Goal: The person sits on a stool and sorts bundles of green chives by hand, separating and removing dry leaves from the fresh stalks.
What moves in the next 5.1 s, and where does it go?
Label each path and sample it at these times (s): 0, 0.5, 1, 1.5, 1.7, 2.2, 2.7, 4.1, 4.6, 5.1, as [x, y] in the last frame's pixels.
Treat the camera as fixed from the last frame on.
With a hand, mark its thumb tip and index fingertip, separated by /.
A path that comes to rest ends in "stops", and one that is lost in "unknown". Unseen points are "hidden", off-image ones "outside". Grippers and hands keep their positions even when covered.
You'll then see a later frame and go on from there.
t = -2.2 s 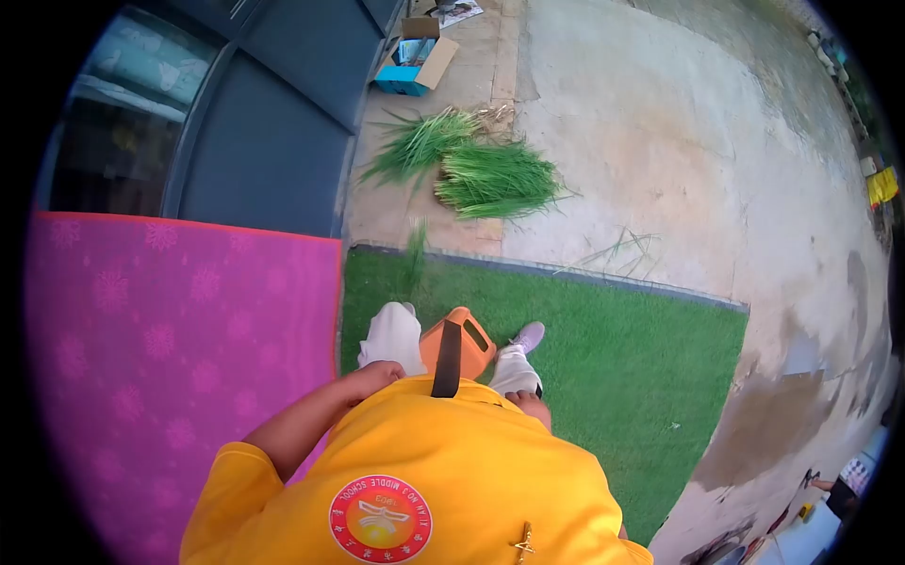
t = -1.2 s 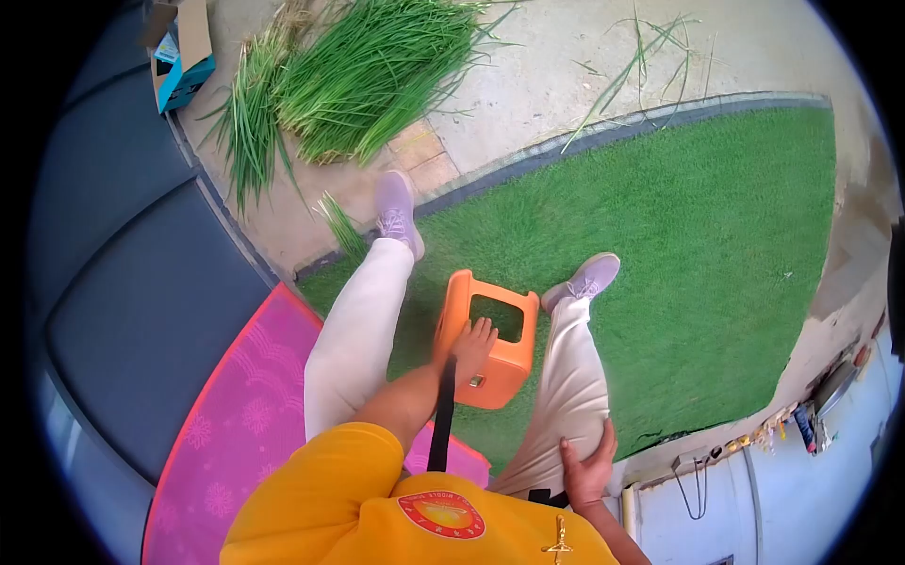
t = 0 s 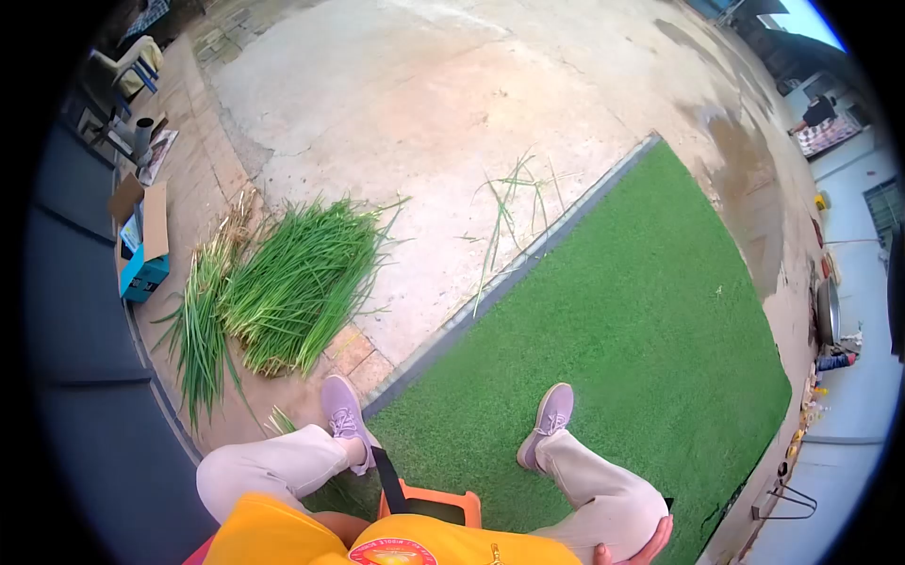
thick handful of green chives: hidden hidden hidden [330, 322] [339, 315] [305, 292] outside [416, 478] [400, 487] [365, 449]
thin bunch of chive stalks: hidden hidden hidden hidden hidden hidden hidden hidden [496, 426] [462, 381]
left hand: [423, 515]/[422, 501] [437, 522]/[424, 508] [304, 400]/[302, 394] [312, 350]/[310, 348] [317, 350]/[316, 346] [302, 323]/[298, 305] outside/[353, 561] [446, 502]/[475, 473] [408, 454]/[471, 433] [393, 413]/[409, 399]
right hand: [603, 547]/[667, 520] outside/[616, 547] [548, 542]/[563, 520] [564, 523]/[582, 499] [567, 524]/[585, 499] [553, 541]/[568, 525] outside/[351, 555] [564, 410]/[546, 352] [576, 395]/[554, 391] [574, 340]/[557, 339]

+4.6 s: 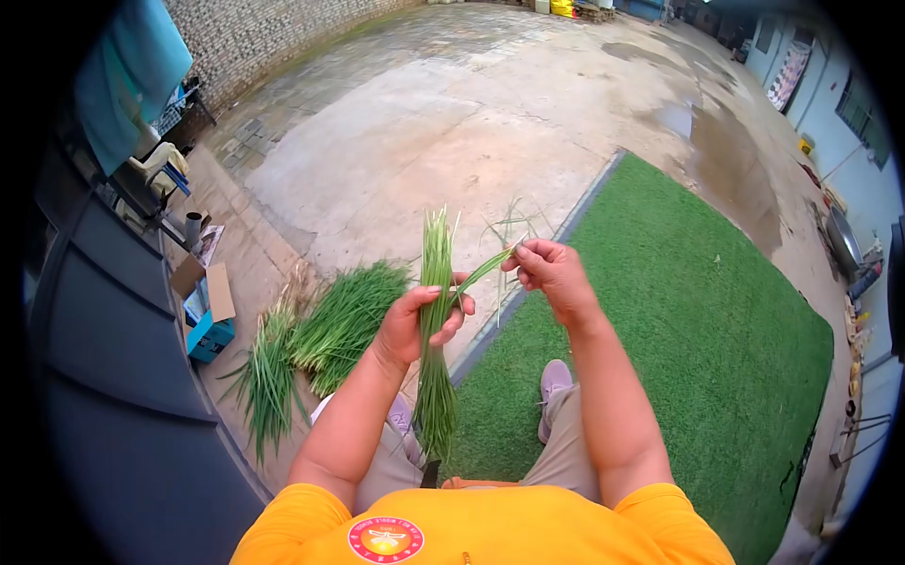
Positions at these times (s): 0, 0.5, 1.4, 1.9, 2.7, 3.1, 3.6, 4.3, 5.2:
thick handful of green chives: [436, 322] [417, 322] [429, 320] [363, 305] [419, 296] [432, 302] [437, 304] [394, 313] [424, 301]
thin bunch of chive stalks: [481, 271] [464, 266] [494, 253] [584, 238] [460, 298] [461, 299] [457, 320] [535, 282] [510, 297]
left hand: [437, 287]/[469, 277] [430, 286]/[439, 285] [441, 288]/[445, 286] [329, 253]/[332, 255] [452, 286]/[444, 284] [459, 304]/[453, 303] [461, 303]/[462, 298] [416, 309]/[416, 306] [448, 292]/[449, 288]
right hand: [518, 249]/[509, 254] [518, 234]/[511, 239] [551, 219]/[548, 219] [630, 224]/[627, 224] [496, 255]/[494, 263] [499, 259]/[499, 265] [466, 284]/[465, 281] [527, 264]/[541, 268] [484, 252]/[476, 255]

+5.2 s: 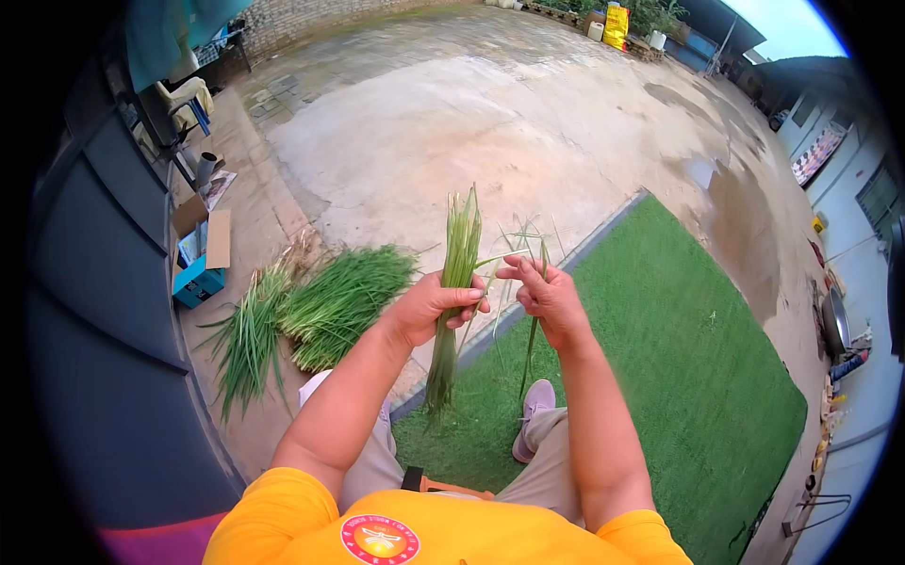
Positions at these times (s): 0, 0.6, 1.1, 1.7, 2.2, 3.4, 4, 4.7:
thick handful of green chives: [452, 297] [438, 300] [417, 283] [459, 305] [452, 311] [466, 303] [451, 302] [360, 269]
thin bunch of chive stalks: [536, 311] [574, 303] [576, 326] [525, 338] [528, 340] [547, 332] [564, 325] [589, 306]
left hand: [479, 293]/[480, 289] [465, 294]/[466, 294] [444, 261]/[440, 255] [489, 299]/[487, 298] [482, 299]/[483, 299] [490, 304]/[489, 301] [481, 298]/[480, 294] [369, 227]/[367, 225]
right hand: [522, 261]/[510, 262] [615, 246]/[613, 247] [584, 264]/[581, 268] [494, 291]/[493, 295] [503, 290]/[505, 299] [532, 277]/[534, 288] [596, 257]/[589, 259] [622, 255]/[614, 253]

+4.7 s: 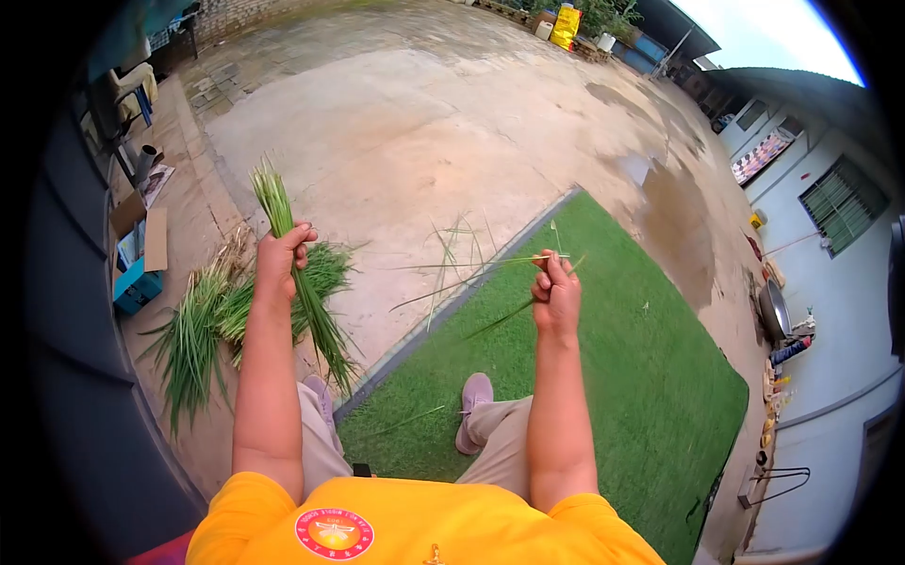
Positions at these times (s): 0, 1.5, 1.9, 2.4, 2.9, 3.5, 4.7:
thick handful of green chives: [298, 271] [355, 276] [359, 284] [357, 289] [393, 293] [428, 314] [438, 360]
thin bunch of chive stalks: [523, 304] [501, 306] [496, 301] [506, 307] [503, 309] [488, 302] [516, 312]
left hand: [307, 228]/[305, 226] [370, 239]/[362, 226] [377, 245]/[379, 237] [377, 252]/[380, 249] [428, 292]/[425, 288] [456, 329]/[455, 321] [472, 367]/[472, 368]
right hand: [555, 255]/[547, 253] [508, 265]/[499, 266] [531, 264]/[523, 258] [567, 267]/[562, 261] [555, 270]/[551, 264] [519, 268]/[517, 264] [549, 268]/[547, 262]

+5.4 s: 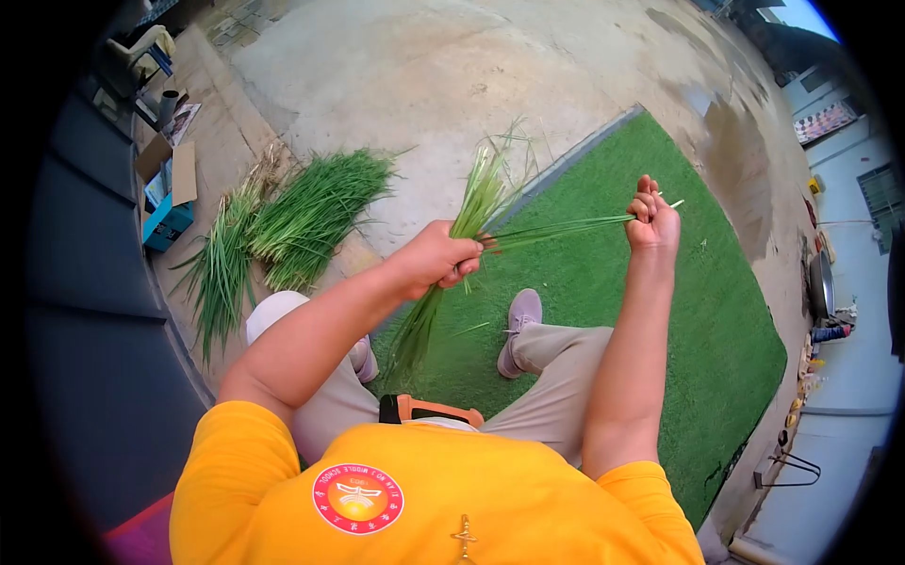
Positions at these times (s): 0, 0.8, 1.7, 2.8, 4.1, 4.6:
thick handful of green chives: [452, 254] [416, 217] [456, 213] [325, 198] [433, 204] [343, 193]
thin bunch of chive stalks: [583, 225] [613, 230] [553, 241] [607, 220] [591, 227] [621, 243]
left hand: [479, 249]/[485, 249] [462, 196]/[461, 169] [490, 189]/[494, 194] [332, 140]/[338, 139] [468, 186]/[468, 191] [340, 129]/[345, 127]
right hand: [656, 189]/[651, 182] [674, 193]/[669, 184] [563, 161]/[554, 166] [678, 178]/[669, 173] [638, 169]/[632, 170] [687, 201]/[679, 197]

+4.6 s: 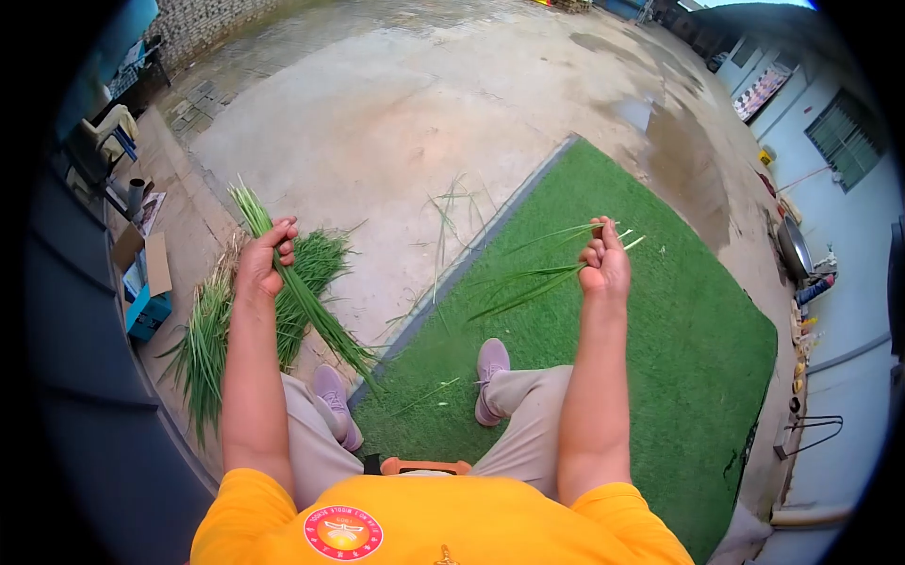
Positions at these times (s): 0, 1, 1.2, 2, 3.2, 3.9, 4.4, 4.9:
thick handful of green chives: [294, 280] [324, 280] [358, 294] [252, 279] [412, 272] [409, 266] [391, 265] [380, 263]
thin bunch of chive stalks: [554, 278] [567, 260] [475, 281] [560, 268] [480, 289] [478, 284] [462, 291] [461, 300]
left hand: [283, 223]/[287, 220] [352, 273]/[360, 273] [386, 304]/[396, 300] [265, 240]/[270, 238] [439, 285]/[435, 281] [431, 278]/[422, 276] [425, 265]/[422, 265] [408, 263]/[408, 263]
right hand: [610, 221]/[602, 219] [624, 217]/[611, 214] [483, 196]/[472, 208] [608, 214]/[603, 212] [482, 218]/[477, 221] [448, 240]/[454, 243] [429, 243]/[436, 246] [429, 253]/[437, 253]

